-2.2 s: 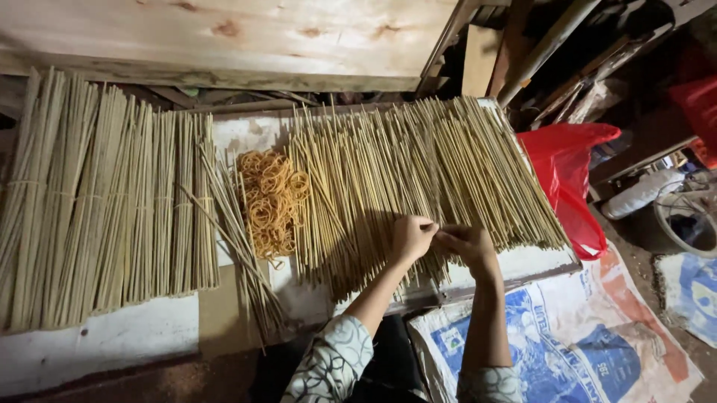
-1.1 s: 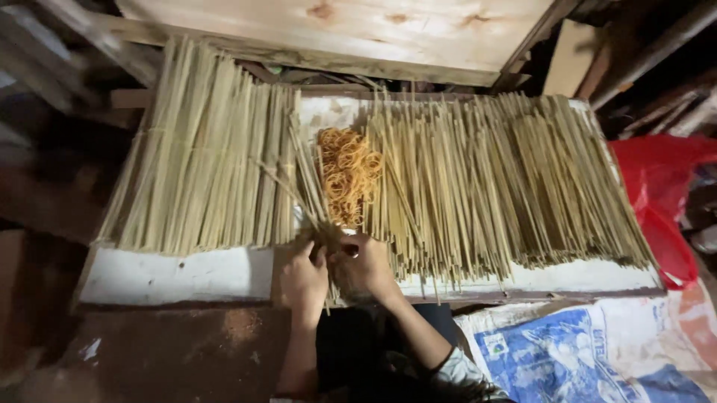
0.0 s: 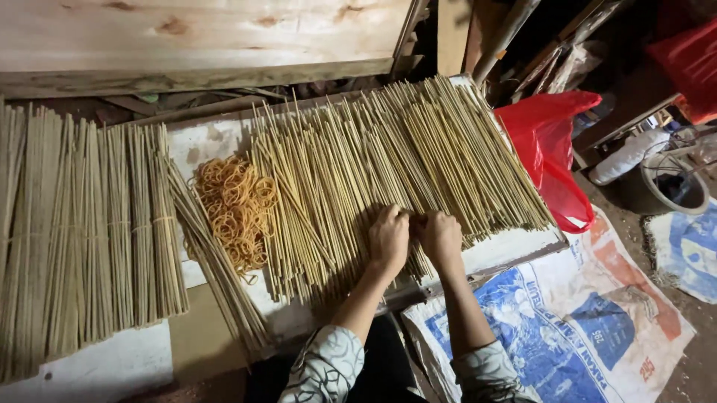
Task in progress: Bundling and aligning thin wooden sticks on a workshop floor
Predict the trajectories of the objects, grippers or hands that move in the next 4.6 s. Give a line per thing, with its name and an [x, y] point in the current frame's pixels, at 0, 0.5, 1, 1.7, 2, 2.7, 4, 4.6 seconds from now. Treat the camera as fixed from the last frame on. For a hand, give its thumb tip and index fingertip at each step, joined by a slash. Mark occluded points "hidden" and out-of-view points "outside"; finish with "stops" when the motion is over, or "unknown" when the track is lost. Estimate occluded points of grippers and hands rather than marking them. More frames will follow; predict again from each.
small bunch of thin wooden sticks: [217, 263] [217, 263] [217, 263] [217, 263] [218, 249] [212, 243] [215, 257] [215, 257]
thin wooden stick: hidden hidden [403, 195] [323, 211] [205, 254] hidden hidden hidden
left hand: [408, 222]/[406, 220] [413, 218]/[407, 218] [419, 214]/[413, 213] [335, 248]/[329, 234] [227, 301]/[221, 289] [229, 298]/[202, 280] [397, 234]/[412, 206] [396, 225]/[405, 207]
right hand: [420, 227]/[423, 222] [416, 225]/[420, 217] [416, 226]/[418, 218] [340, 277]/[344, 265] [252, 318]/[250, 304] [251, 321]/[240, 294] [420, 219]/[417, 210] [425, 209]/[425, 206]

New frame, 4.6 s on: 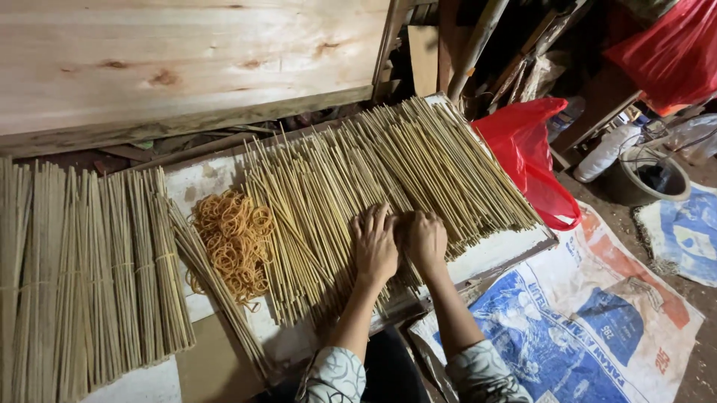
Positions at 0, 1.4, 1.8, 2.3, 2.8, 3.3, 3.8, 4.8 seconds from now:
handful of thin wooden sticks: [392, 201] [370, 190] [359, 195] [372, 201] hidden hidden hidden hidden
few thin wooden sticks: hidden hidden hidden hidden [392, 173] [354, 202] [335, 229] [329, 230]
left hand: [388, 240]/[395, 223] [372, 216]/[368, 206] [359, 212]/[356, 201] [375, 223]/[375, 215] [380, 218]/[377, 214] [379, 220]/[372, 219] [357, 235]/[352, 237] [343, 245]/[337, 238]
right hand: [415, 224]/[414, 221] [380, 237]/[397, 222] [374, 250]/[389, 216] [397, 233]/[399, 223] [405, 219]/[409, 218] [378, 252]/[380, 250] [362, 268]/[359, 265] [368, 256]/[360, 251]

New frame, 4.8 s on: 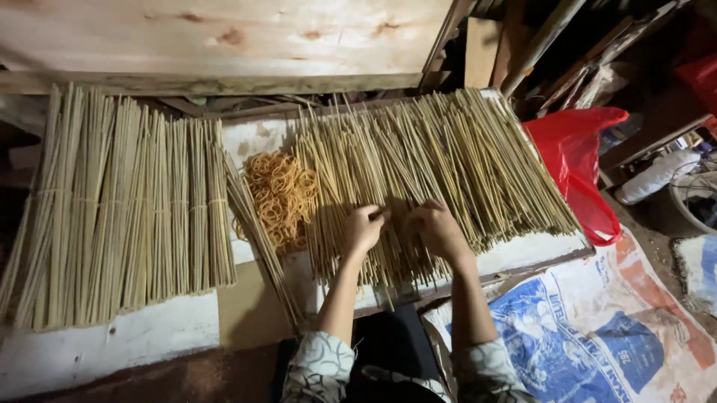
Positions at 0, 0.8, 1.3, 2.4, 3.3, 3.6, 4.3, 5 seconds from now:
few thin wooden sticks: [373, 199] [375, 190] [272, 214] hidden hidden hidden hidden hidden
thin wooden stick: hidden hidden hidden hidden hidden [439, 186] [294, 199] hidden
left hand: [385, 215]/[379, 208] [385, 241]/[376, 228] [274, 291]/[263, 277] [304, 260]/[295, 253] [437, 218]/[435, 214] [446, 217]/[440, 214] [324, 247]/[319, 240] [380, 240]/[376, 233]
right hand: [410, 227]/[403, 222] [384, 265]/[381, 252] [296, 290]/[293, 279] [337, 279]/[343, 266] [442, 223]/[444, 215] [449, 224]/[450, 217] [334, 264]/[331, 250] [411, 242]/[412, 233]

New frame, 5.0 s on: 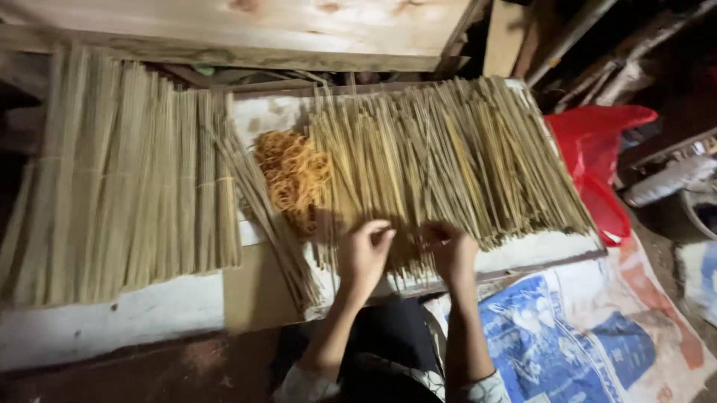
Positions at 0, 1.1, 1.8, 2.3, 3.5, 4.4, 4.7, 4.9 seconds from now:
left hand: [394, 232]/[390, 224] [421, 224]/[412, 212] [325, 248]/[313, 241] [441, 220]/[431, 218] [434, 220]/[423, 211] [310, 252]/[298, 248] [415, 238]/[413, 231] [452, 222]/[449, 216]
right hand: [424, 235]/[425, 226] [421, 233]/[424, 227] [335, 265]/[340, 251] [458, 216]/[459, 209] [456, 224]/[458, 216] [314, 276]/[315, 257] [444, 225]/[446, 222] [458, 217]/[461, 211]

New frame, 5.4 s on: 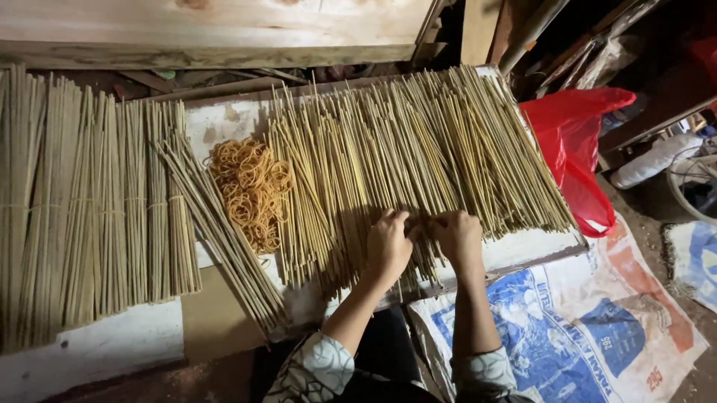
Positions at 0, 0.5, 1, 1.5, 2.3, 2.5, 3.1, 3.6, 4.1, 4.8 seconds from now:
thin wooden stick: hidden [425, 194] [239, 234] hidden hidden hidden hidden hidden hidden hidden
thin wooden stick: hidden hidden hidden hidden hidden [417, 194] [240, 237] hidden hidden hidden
thin wooden stick: hidden hidden hidden hidden hidden hidden hidden hidden [410, 196] [305, 213]
left hand: [418, 232]/[408, 223] [426, 227]/[420, 222] [275, 286]/[266, 279] [325, 256]/[320, 249] [420, 230]/[415, 221] [425, 227]/[418, 220] [267, 287]/[262, 280] [332, 262]/[329, 254] [411, 235]/[408, 229] [323, 262]/[319, 255]
right hand: [429, 225]/[430, 222] [437, 226]/[442, 218] [275, 306]/[269, 288] [358, 264]/[358, 246] [433, 229]/[435, 217] [436, 232]/[437, 219] [269, 301]/[268, 286] [350, 266]/[355, 254] [429, 229]/[430, 221] [326, 281]/[322, 264]

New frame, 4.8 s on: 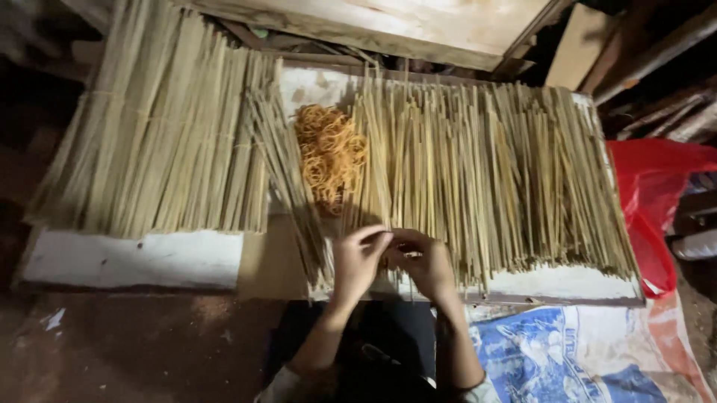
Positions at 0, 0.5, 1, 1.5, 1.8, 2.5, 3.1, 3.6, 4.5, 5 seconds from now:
thin wooden stick: hidden hidden hidden [476, 194] [474, 193] [420, 184] hidden hidden hidden hidden
thin wooden stick: hidden hidden hidden hidden hidden hidden hidden [474, 188] [448, 180] [290, 185]
left hand: [392, 233]/[387, 227] [353, 226]/[347, 220] [468, 225]/[462, 220] [479, 220]/[477, 239] [461, 232]/[465, 228] [427, 225]/[422, 212] [354, 226]/[346, 217] [462, 226]/[467, 222] [456, 230]/[446, 223] [315, 227]/[298, 212]
right hand: [385, 254]/[385, 237] [369, 234]/[371, 222] [470, 223]/[476, 217] [480, 232]/[482, 226] [478, 241]/[479, 232] [420, 241]/[426, 232] [364, 233]/[369, 223] [476, 227]/[479, 220] [441, 245]/[445, 235] [322, 249]/[321, 227]

